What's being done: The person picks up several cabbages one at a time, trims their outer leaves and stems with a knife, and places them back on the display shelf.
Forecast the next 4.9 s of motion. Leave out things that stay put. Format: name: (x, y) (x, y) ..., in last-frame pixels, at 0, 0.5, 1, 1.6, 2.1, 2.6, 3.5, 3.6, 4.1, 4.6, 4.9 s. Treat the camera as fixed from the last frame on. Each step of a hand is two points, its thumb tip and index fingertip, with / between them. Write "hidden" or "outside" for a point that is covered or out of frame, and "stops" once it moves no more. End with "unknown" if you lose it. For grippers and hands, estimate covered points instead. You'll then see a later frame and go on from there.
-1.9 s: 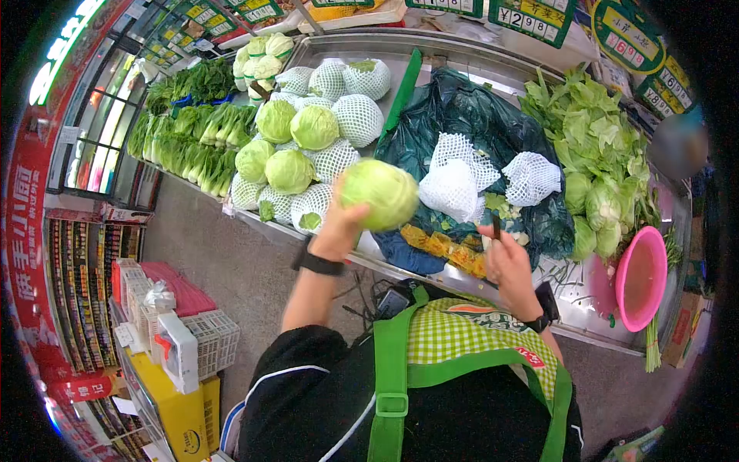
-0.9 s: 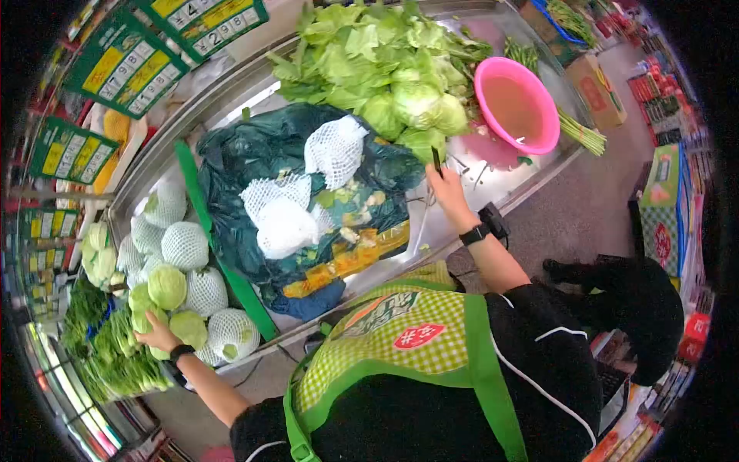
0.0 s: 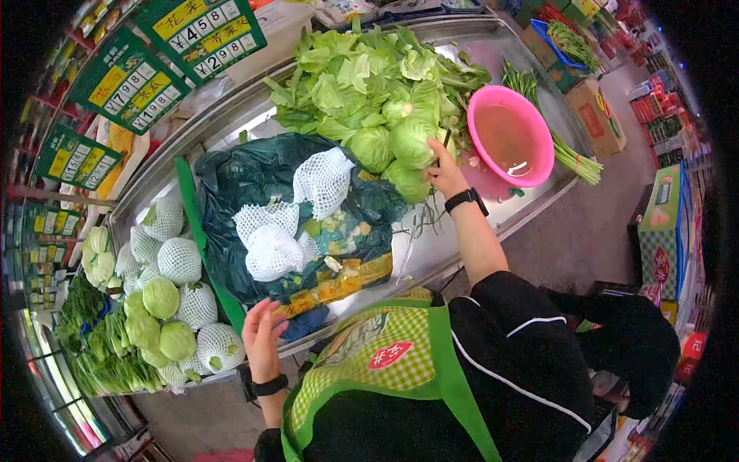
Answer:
round green cabbage: (413, 142) (329, 269) (310, 291) (315, 301) (302, 298) (307, 303) (296, 305) (300, 305) (290, 289) (292, 293) (276, 288)
small dark knife: (446, 141) (427, 187) (386, 275) (403, 265) (342, 329) (333, 325) (332, 325) (327, 325) (358, 281) (331, 236) (330, 306)
left hand: (262, 313)/(262, 301) (259, 274)/(331, 241) (259, 314)/(271, 266) (293, 341)/(297, 279) (285, 339)/(278, 280) (297, 348)/(278, 281) (299, 346)/(261, 284) (305, 347)/(263, 284) (267, 336)/(257, 280) (243, 312)/(283, 271) (268, 324)/(244, 284)
right hand: (430, 140)/(428, 145) (379, 301)/(357, 231) (350, 282)/(335, 247) (364, 275)/(355, 254) (356, 327)/(338, 311) (350, 323)/(331, 316) (348, 324)/(327, 314) (344, 326)/(324, 319) (342, 298)/(336, 256) (313, 257)/(309, 251) (299, 321)/(317, 307)

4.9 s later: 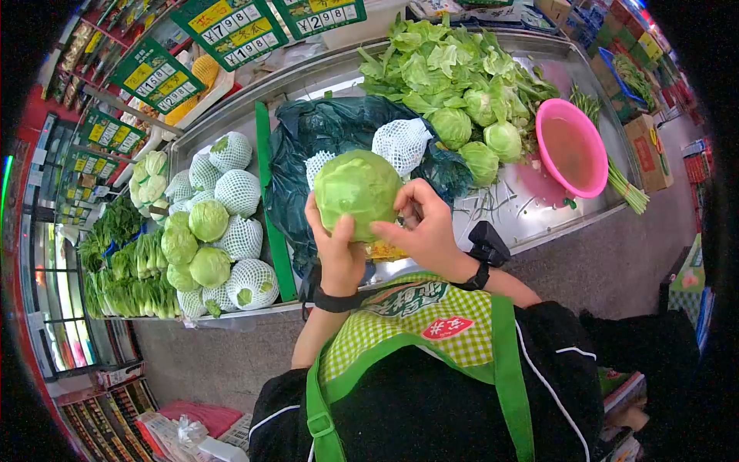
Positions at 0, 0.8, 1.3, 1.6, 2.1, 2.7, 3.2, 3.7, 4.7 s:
round green cabbage: (358, 195) (349, 204) (345, 207) (344, 210) (352, 212) (365, 220) (368, 231) stops
small dark knife: (413, 211) (414, 218) (415, 220) (405, 215) (434, 174) (420, 208) (414, 222) (401, 246) (408, 232)
left hand: (347, 217)/(325, 186) (351, 236)/(303, 201) (358, 234)/(301, 205) (372, 237)/(297, 208) (342, 243)/(305, 204) (353, 252)/(320, 196) (352, 266)/(330, 199) (354, 261)/(334, 199) (366, 262)/(338, 200)
right hand: (378, 221)/(399, 212) (384, 232)/(399, 211) (390, 229)/(397, 212) (395, 225)/(400, 212) (419, 204)/(419, 205) (420, 208)/(420, 191) (418, 224)/(417, 209) (424, 233)/(414, 219) (424, 232)/(421, 216)

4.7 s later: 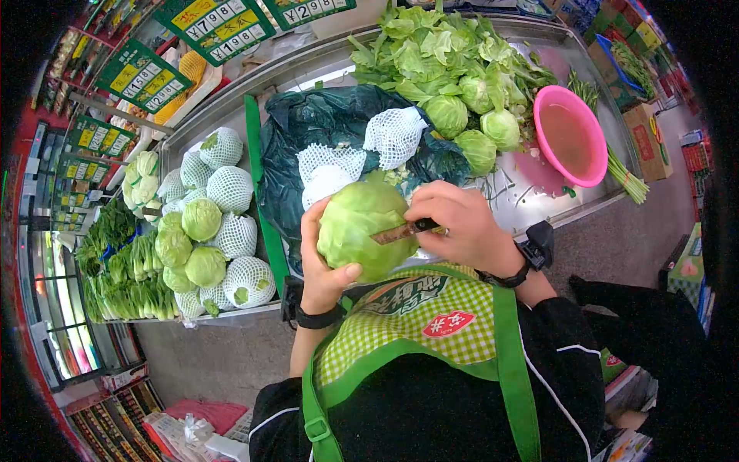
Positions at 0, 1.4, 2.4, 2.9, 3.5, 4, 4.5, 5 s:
round green cabbage: (365, 231) (366, 245) (346, 214) (360, 240) (331, 254) (347, 206) (340, 195) (352, 200)
small dark knife: (403, 232) (414, 222) (405, 154) (444, 159) (480, 165) (486, 100) (371, 214) (393, 174)
outer cabbage leaf: hidden hidden (390, 185) (415, 202) (461, 194) (499, 86) stops
left hand: (359, 266)/(329, 199) (360, 280)/(340, 205) (309, 239)/(323, 197) (306, 244)/(346, 212) (273, 259)/(317, 209) (304, 207)/(336, 185) (314, 196)/(331, 179) (331, 201)/(326, 187)
right hand: (420, 231)/(416, 215) (408, 229)/(410, 224) (403, 175)/(388, 176) (412, 202)/(402, 191) (467, 175)/(473, 182) (477, 114)/(480, 115) (382, 221)/(373, 194) (401, 195)/(394, 171)

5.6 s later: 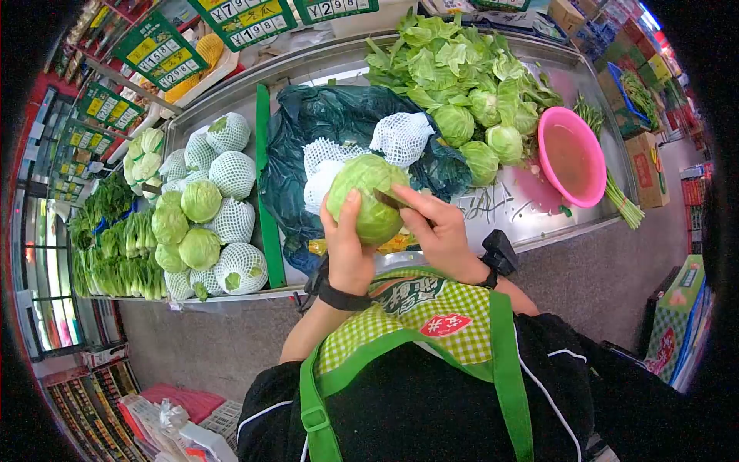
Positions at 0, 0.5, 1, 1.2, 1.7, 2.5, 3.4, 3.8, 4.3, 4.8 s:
round green cabbage: (368, 199) (372, 203) (402, 224) (395, 226) (372, 262) (375, 264) (257, 195) (196, 149) (205, 149) (204, 155)
round green cabbage: (478, 163) (478, 163) (478, 163) (478, 163) (478, 163) (478, 163) (478, 163) (478, 163) (478, 163) (484, 194)
small dark knife: (395, 202) (388, 211) (415, 161) (427, 166) (392, 248) (439, 247) (425, 241) (455, 210) (486, 175) (514, 201)
left hand: (348, 195)/(346, 185) (352, 198)/(348, 188) (413, 273)/(356, 201) (396, 269)/(363, 183) (374, 276)/(363, 228) (377, 284)/(362, 235) (270, 202)/(242, 173) (207, 152)/(194, 134) (219, 143)/(204, 135) (347, 170)/(346, 162)
right hand: (405, 216)/(396, 189) (405, 225)/(395, 199) (421, 174)/(389, 171) (426, 180)/(400, 172) (408, 250)/(411, 245) (436, 233)/(443, 242) (423, 220)/(430, 227) (448, 227)/(450, 236) (484, 173)/(487, 180) (501, 193)/(510, 195)

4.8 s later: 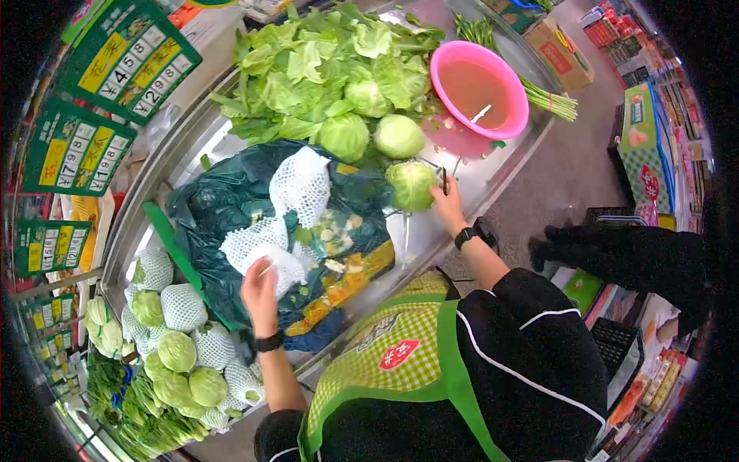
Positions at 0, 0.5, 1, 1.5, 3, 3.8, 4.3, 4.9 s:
round green cabbage: (411, 186) (413, 206) (388, 241) (273, 306) (292, 316) (295, 308) (299, 322) (320, 317)
small dark knife: (445, 181) (444, 195) (436, 203) hidden (340, 286) (355, 330) (379, 290) (370, 325)
left hand: (271, 271)/(265, 260) (400, 202)/(408, 199) (326, 220)/(347, 196) (257, 322)/(279, 286) (251, 374)/(269, 318) (260, 361)/(287, 311) (261, 374)/(291, 322) (285, 360)/(296, 317)
right hand: (428, 182)/(438, 174) (428, 204)/(433, 194) (416, 247)/(432, 213) outside (340, 306)/(336, 308) (347, 337)/(342, 333) (354, 309)/(361, 300) (356, 328)/(341, 328)

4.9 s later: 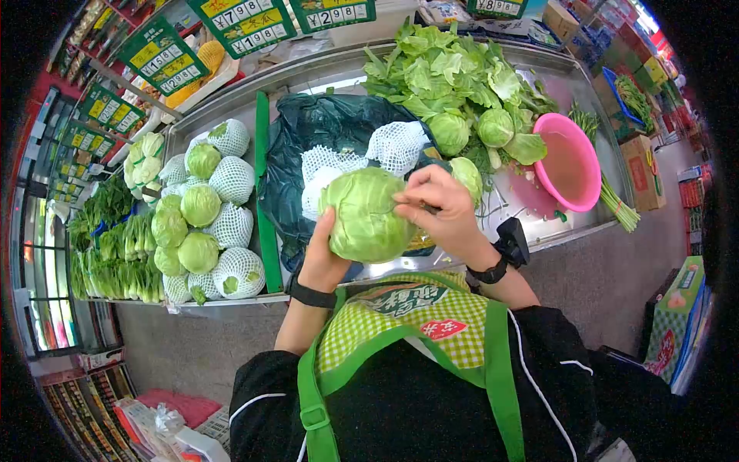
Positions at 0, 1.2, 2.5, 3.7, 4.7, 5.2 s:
round green cabbage: (367, 215) (371, 249) (363, 250) (346, 256) (388, 215) (380, 235)
small dark knife: (421, 207) (408, 249) (419, 222) (512, 70) (450, 189) (447, 217)
outer cabbage leaf: hidden hidden (398, 205) (487, 84) hidden hidden
left hand: (327, 207)/(356, 191) (333, 233)/(366, 210) (314, 228)/(358, 213) (319, 228)/(363, 210) (342, 228)/(374, 201) (356, 247)/(361, 202)
right hand: (406, 209)/(401, 190) (394, 240)/(397, 231) (389, 232)/(395, 202) (493, 69)/(497, 86) (413, 207)/(413, 187) (421, 208)/(423, 203)

